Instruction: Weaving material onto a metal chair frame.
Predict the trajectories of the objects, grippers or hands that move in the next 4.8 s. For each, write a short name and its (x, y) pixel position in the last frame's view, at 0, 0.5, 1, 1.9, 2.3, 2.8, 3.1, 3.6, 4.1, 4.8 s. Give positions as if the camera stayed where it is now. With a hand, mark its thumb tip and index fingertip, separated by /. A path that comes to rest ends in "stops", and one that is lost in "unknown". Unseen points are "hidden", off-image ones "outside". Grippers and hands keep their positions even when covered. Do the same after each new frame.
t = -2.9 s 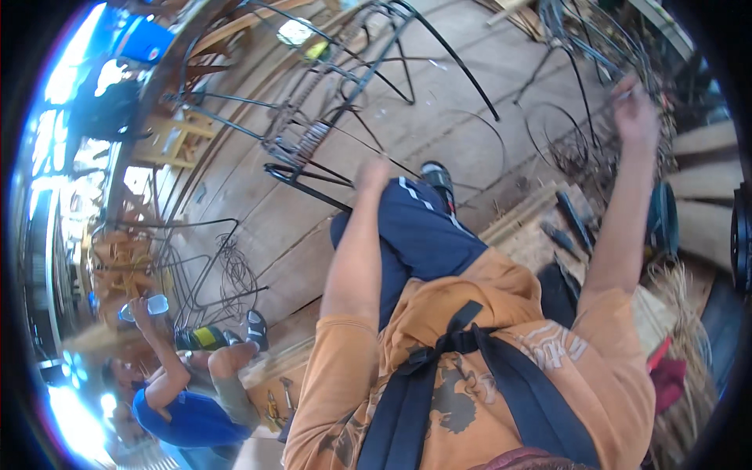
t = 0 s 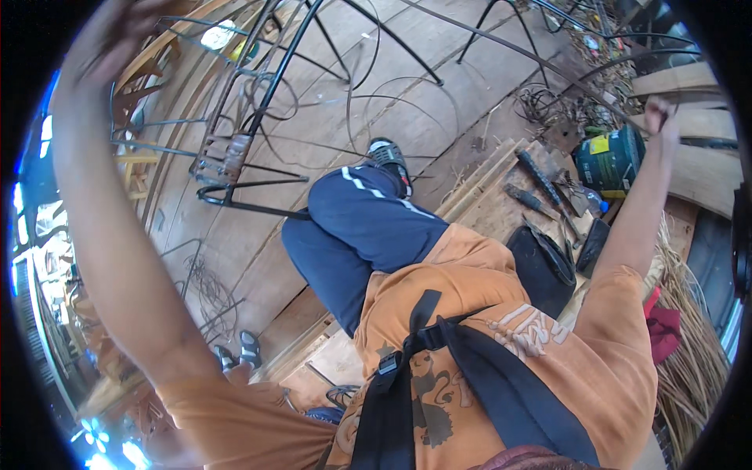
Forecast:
long brown weaving strip: (552, 68) (413, 102) (416, 84) (516, 160) (511, 133) (451, 169) (486, 146) (418, 227) (403, 303) (351, 328)
metal scissors: (568, 247) (568, 247) (568, 247) (568, 247) (539, 227) (533, 238) (537, 175) (584, 167) (514, 209) (483, 204)

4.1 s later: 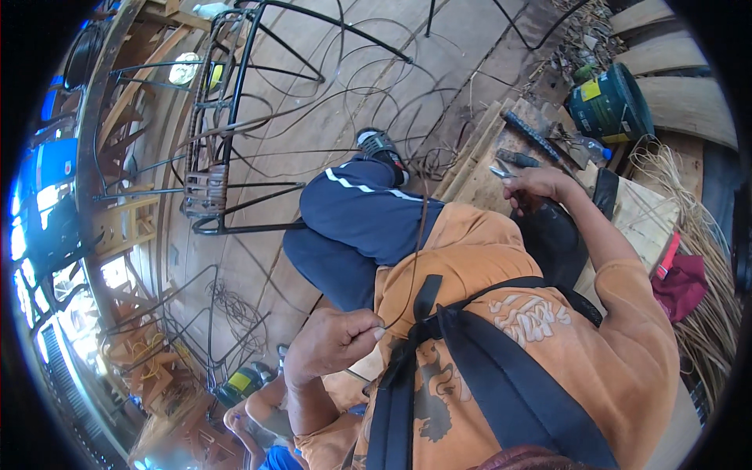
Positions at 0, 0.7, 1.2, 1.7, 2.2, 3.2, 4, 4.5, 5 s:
long brown weaving strip: (405, 300) (360, 334) (350, 241) (341, 215) (251, 273) (325, 164) (299, 164) (262, 165) (337, 121)
metal scissors: (508, 175) (474, 177) (446, 148) (436, 123) hidden hidden hidden hidden hidden
left hand: (380, 331)/(378, 330) (344, 347)/(344, 345) (345, 274)/(346, 272) (333, 244)/(328, 233) (397, 310)/(383, 262) (324, 207)/(324, 195) (300, 177)/(289, 170) (292, 176)/(277, 173) (288, 129)/(300, 128)
right hand: (505, 182)/(511, 198) (474, 195)/(493, 202) (452, 163)/(446, 132) (450, 105)/(450, 109) (551, 85)/(554, 93) (301, 103)/(304, 103) (292, 147)/(296, 149) (249, 145)/(253, 146) (416, 147)/(422, 144)

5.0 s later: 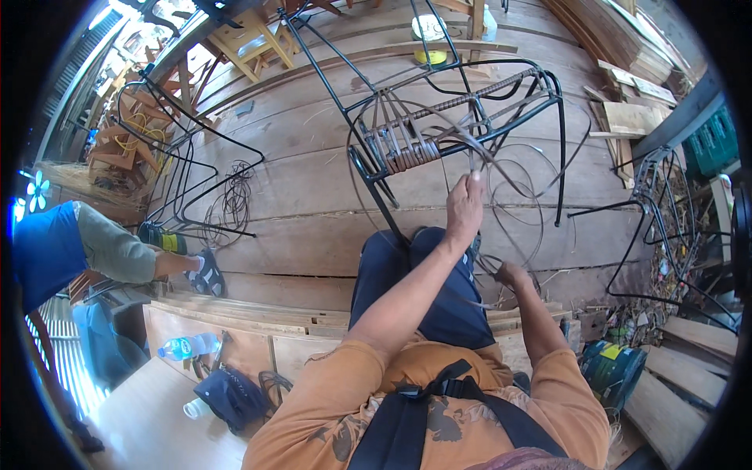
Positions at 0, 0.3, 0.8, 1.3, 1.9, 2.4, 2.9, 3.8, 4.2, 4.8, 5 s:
long brown weaving strip: (484, 206) (500, 205) (505, 223) (525, 231) (510, 251) (537, 262) (530, 254) (534, 255) (551, 236) (537, 236) (520, 240)
left hand: (477, 184)/(478, 191) (503, 238)/(491, 244) (503, 210)/(498, 222) (518, 181)/(516, 194) (499, 269)/(492, 267) (528, 236)/(530, 233) (531, 256)/(531, 258) (521, 320)/(516, 316) (517, 169)/(520, 179) (528, 204)/(530, 205) (510, 265)/(503, 267)
right hand: (491, 273)/(495, 275) (514, 201)/(500, 199) (525, 256)/(531, 258) (538, 289)/(537, 287) (573, 182)/(566, 184) (543, 295)/(545, 295) (548, 290)/(550, 294) (543, 275)/(543, 280) (601, 330)/(606, 328) (566, 307)/(565, 304) (539, 237)/(544, 239)

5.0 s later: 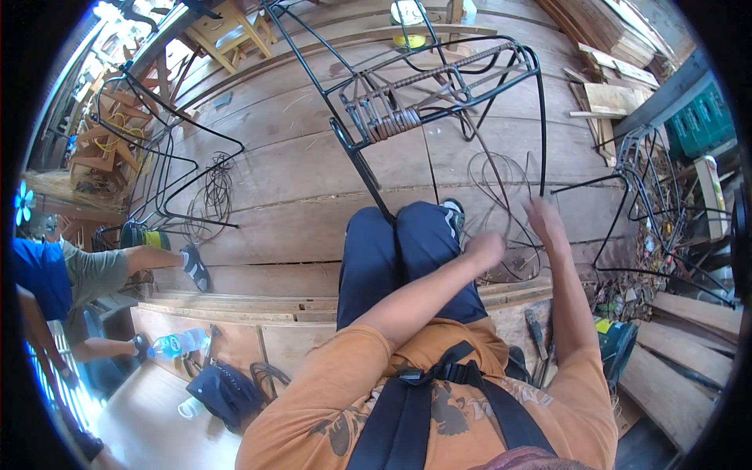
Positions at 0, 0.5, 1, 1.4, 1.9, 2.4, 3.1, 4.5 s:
long brown weaving strip: (505, 211) (474, 170) (459, 146) (500, 192) (415, 109) (431, 154) (432, 134) (435, 64)
left hand: (497, 236)/(490, 238) (478, 211)/(482, 211) (481, 249)/(483, 245) (478, 195)/(472, 203) (394, 117)/(394, 88) (410, 119)/(403, 85) (416, 110)/(412, 86) (407, 61)/(397, 63)
right hand: (524, 209)/(529, 211) (487, 189)/(483, 195) (468, 165)/(460, 175) (505, 209)/(507, 203) (414, 113)/(406, 109) (419, 110)/(415, 115) (422, 96)/(411, 102) (473, 77)/(475, 84)

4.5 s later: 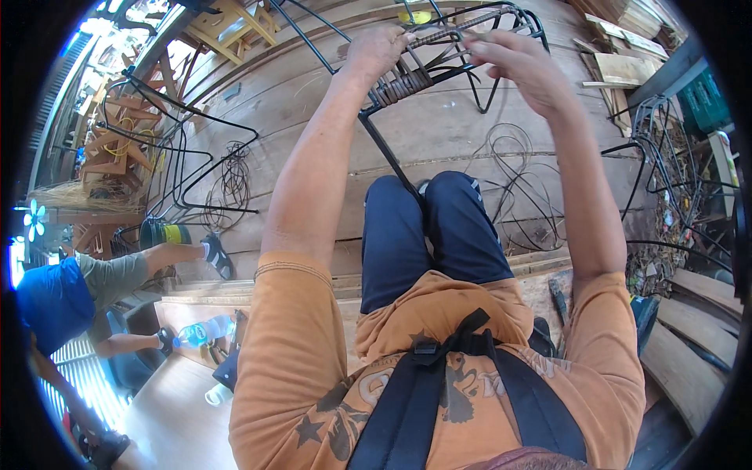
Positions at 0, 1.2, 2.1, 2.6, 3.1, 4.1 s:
black metal chair frame, partly woven: (437, 53) (445, 58) (487, 150) (491, 152) (479, 154) (480, 153)
long brown weaving strip: (441, 38) (386, 48) (511, 245) (609, 220) (485, 180) (460, 61)
left hand: (412, 37)/(403, 40) (420, 41)/(415, 56) (501, 227)/(493, 227) (490, 217)/(474, 216) (465, 204)/(456, 202) (447, 110)/(455, 123)
right hand: (479, 47)/(481, 54) (442, 95)/(447, 83) (506, 253)/(507, 250) (656, 245)/(655, 218) (568, 310)/(560, 298) (502, 55)/(496, 54)

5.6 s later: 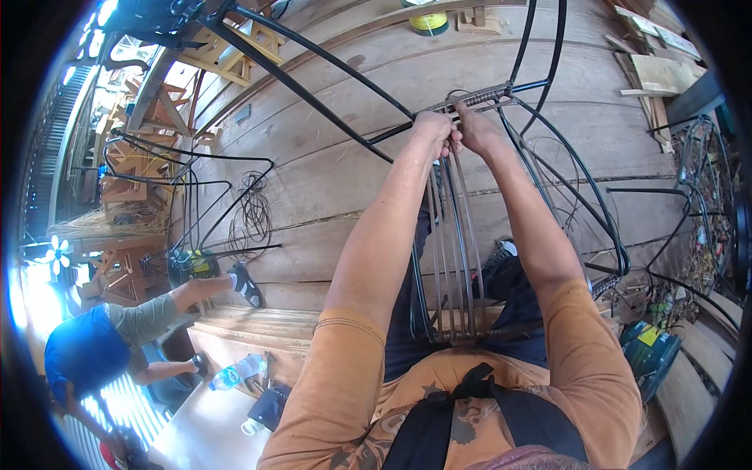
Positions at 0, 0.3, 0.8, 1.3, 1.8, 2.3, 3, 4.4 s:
black metal chair frame, partly woven: (499, 206) (495, 207) (484, 187) (485, 188) (492, 196) stops
long brown weaving strip: (458, 100) (455, 132) (452, 122) (458, 123) (459, 146) (468, 74) (470, 114) (488, 129)
left hand: (447, 120)/(454, 127) (444, 116)/(451, 127) (447, 120)/(451, 133) (451, 119)/(457, 134) (452, 109)/(438, 111) (462, 90)/(443, 106) (465, 86)/(446, 98) (453, 75)/(445, 92)
right hand: (462, 126)/(456, 105) (466, 135)/(463, 126) (464, 85)/(438, 77) (456, 110)/(445, 108) (454, 150)/(450, 157) (462, 130)/(462, 133) (447, 121)/(443, 118) (449, 104)/(447, 107)

